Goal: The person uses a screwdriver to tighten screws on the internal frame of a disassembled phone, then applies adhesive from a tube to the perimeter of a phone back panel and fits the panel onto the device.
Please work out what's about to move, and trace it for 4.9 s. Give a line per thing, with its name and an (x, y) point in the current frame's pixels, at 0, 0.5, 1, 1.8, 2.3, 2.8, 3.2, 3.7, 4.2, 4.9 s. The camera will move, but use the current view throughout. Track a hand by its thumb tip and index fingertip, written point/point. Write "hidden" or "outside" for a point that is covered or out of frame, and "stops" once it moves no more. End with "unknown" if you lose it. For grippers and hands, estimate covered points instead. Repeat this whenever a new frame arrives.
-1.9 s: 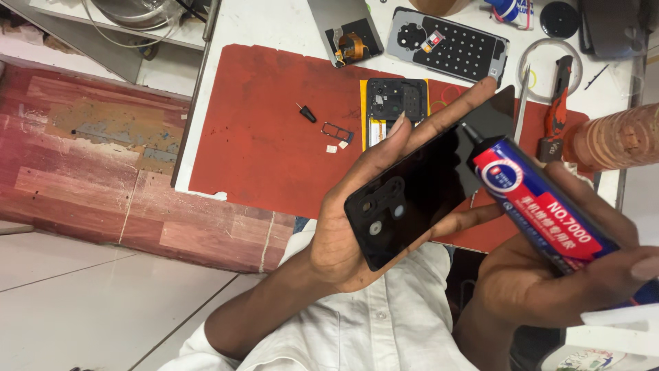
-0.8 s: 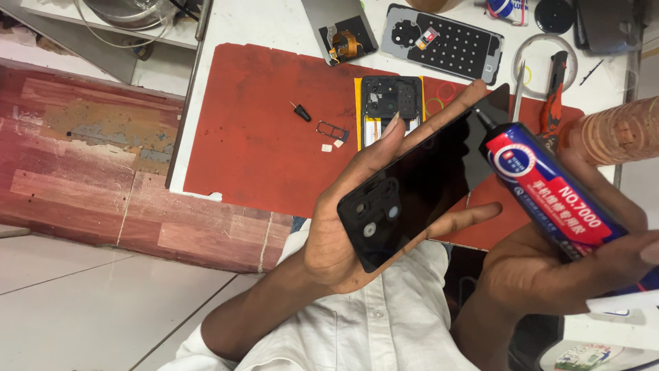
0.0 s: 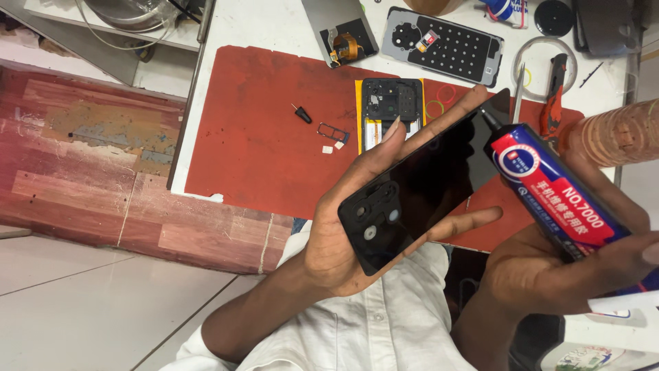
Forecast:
black phone back panel: (425, 181) (436, 198) (400, 209) (370, 207) (369, 208) (371, 209) (371, 210) (372, 210) (371, 211) (367, 206)
blue and red NO.7000 glue tube: (571, 207) (627, 156) (577, 190) (538, 225) (521, 226) (531, 220) (534, 220) (535, 221) (534, 220) (569, 202)
left hand: (389, 123)/(476, 100) (395, 126)/(487, 123) (389, 123)/(477, 141) (351, 112)/(453, 109) (354, 118)/(452, 113) (357, 121)/(449, 115) (359, 124)/(446, 117) (363, 126)/(449, 117) (361, 121)/(449, 111) (352, 124)/(439, 114)
right hand: (643, 247)/(585, 182) outside/(618, 138) (644, 210)/(564, 173) (615, 263)/(554, 196) (598, 265)/(560, 194) (602, 257)/(550, 194) (603, 263)/(565, 196) (609, 259)/(570, 193) (587, 256)/(623, 215) (652, 233)/(600, 178)

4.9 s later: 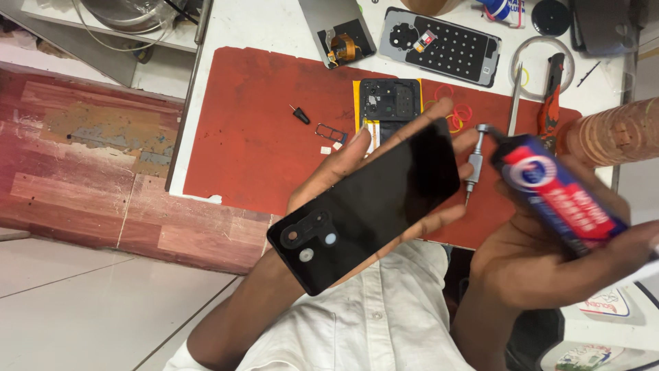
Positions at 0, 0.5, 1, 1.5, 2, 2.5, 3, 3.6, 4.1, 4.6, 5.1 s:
black phone back panel: (368, 205) (367, 170) (386, 167) (408, 176) (410, 180) (410, 183) (413, 184) (414, 186) (414, 184) stops
blue and red NO.7000 glue tube: (568, 201) (510, 174) (515, 175) (485, 225) (476, 223) (474, 224) (480, 225) (485, 227) (500, 221) (492, 224) (502, 221)
left hand: (352, 123)/(439, 113) (332, 143)/(324, 67) (284, 134)/(351, 65) (320, 131)/(401, 73) (345, 142)/(416, 81) (344, 144)/(420, 87) (352, 146)/(425, 93) (354, 154)/(426, 97) (350, 157)/(419, 114) (375, 195)/(374, 154) (373, 201)/(356, 159)
right hand: (651, 231)/(599, 177) (572, 191)/(509, 150) (587, 199)/(501, 151) (551, 261)/(492, 180) (557, 263)/(476, 172) (552, 261)/(471, 180) (560, 262)/(485, 184) (569, 266)/(489, 185) (582, 260)/(517, 187) (577, 259)/(510, 187) (582, 259)/(524, 190)

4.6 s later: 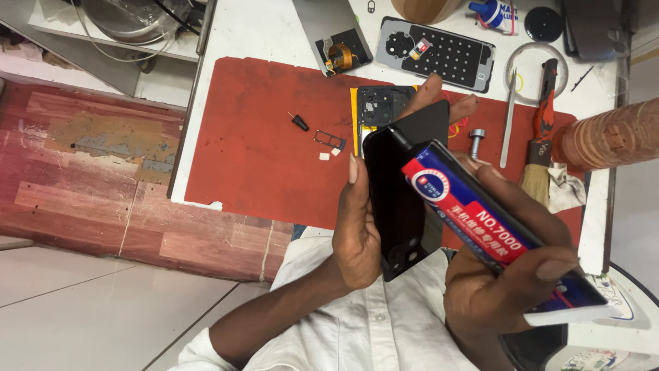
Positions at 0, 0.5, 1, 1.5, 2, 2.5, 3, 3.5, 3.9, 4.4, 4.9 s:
black phone back panel: (408, 189) (405, 190) (403, 190) (403, 191) (404, 192) (404, 191) (405, 192) (404, 194) (404, 194) (386, 172) (415, 155)
blue and red NO.7000 glue tube: (486, 227) (496, 224) (498, 222) (500, 223) (509, 219) (515, 216) (520, 215) (525, 213) (531, 212) (548, 169) (556, 142)
left hand: (372, 200)/(371, 160) (371, 206)/(353, 165) (373, 205)/(354, 163) (367, 208)/(353, 168) (366, 210)/(351, 169) (371, 208)/(355, 166) (371, 210)/(352, 167) (372, 209)/(353, 169) (374, 210)/(353, 166) (304, 142)/(371, 76) (274, 142)/(370, 65)
right hand: (568, 260)/(503, 191) (572, 260)/(516, 193) (574, 263)/(520, 194) (577, 264)/(525, 195) (582, 261)/(530, 192) (581, 256)/(543, 192) (588, 262)/(542, 192) (594, 257)/(546, 190) (592, 258)/(550, 190) (598, 205)/(544, 157) (587, 169)/(551, 122)

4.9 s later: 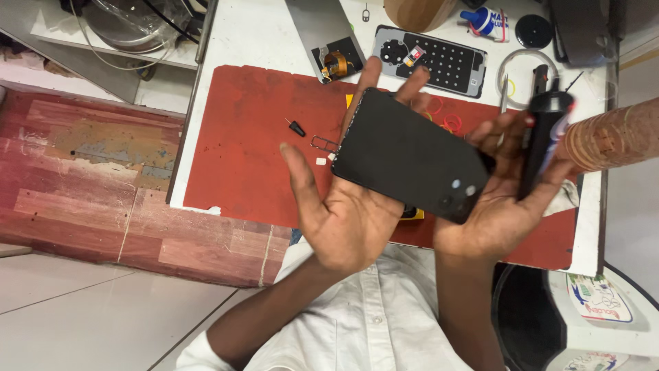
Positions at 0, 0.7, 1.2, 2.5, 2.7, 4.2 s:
black phone back panel: (410, 156) (405, 204) (398, 179) (395, 176) (395, 176) (389, 170)
blue and red NO.7000 glue tube: (546, 142) (581, 171) (431, 257) (426, 254) (429, 252) (431, 250)
left hand: (273, 144)/(364, 70) (367, 142)/(438, 131) (361, 121)/(436, 113) (361, 123)/(430, 110) (360, 123)/(429, 108) (348, 124)/(417, 95)
right hand: (576, 167)/(541, 123) (650, 217)/(604, 156) (479, 274)/(425, 211) (475, 267)/(422, 208) (477, 260)/(424, 207) (487, 258)/(434, 209)

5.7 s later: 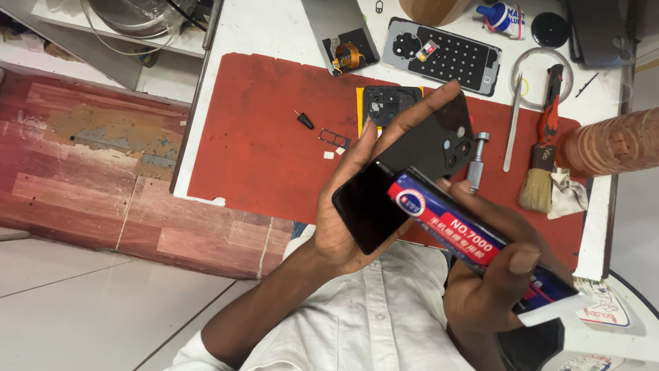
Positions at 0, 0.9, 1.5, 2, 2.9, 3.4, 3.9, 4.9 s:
blue and red NO.7000 glue tube: (468, 240) (473, 234) (480, 231) (489, 225) (494, 228) (497, 229) (518, 223) (509, 223)
left hand: (365, 118)/(435, 106) (362, 120)/(437, 102) (364, 123)/(440, 104) (364, 124)/(444, 97) (369, 121)/(449, 102) (369, 124)/(448, 107) (374, 127)/(429, 90) (372, 128)/(449, 102)
right hand: (535, 253)/(468, 202) (543, 245)/(476, 201) (548, 244)/(487, 203) (553, 243)/(494, 197) (559, 245)/(499, 203) (561, 244)/(507, 201) (586, 252)/(526, 197) (578, 242)/(522, 195)

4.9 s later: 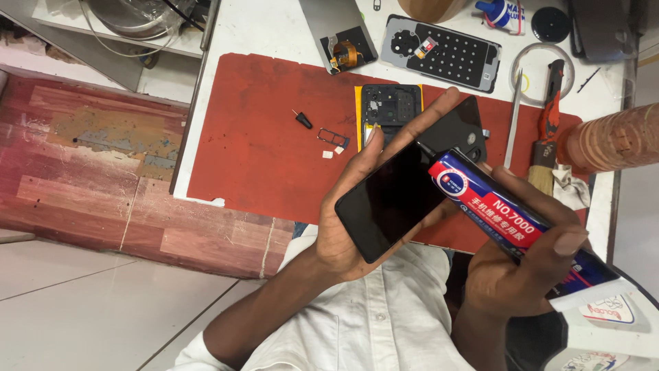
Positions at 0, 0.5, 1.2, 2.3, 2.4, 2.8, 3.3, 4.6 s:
blue and red NO.7000 glue tube: (509, 221) (522, 210) (521, 211) (538, 195) (535, 199) (536, 199) (552, 186) (559, 184)
right hand: (578, 239)/(522, 193) (584, 236)/(526, 188) (585, 234)/(532, 185) (597, 223)/(548, 182) (597, 225)/(547, 181) (601, 223)/(554, 177) (613, 214)/(565, 171) (619, 216)/(571, 167)

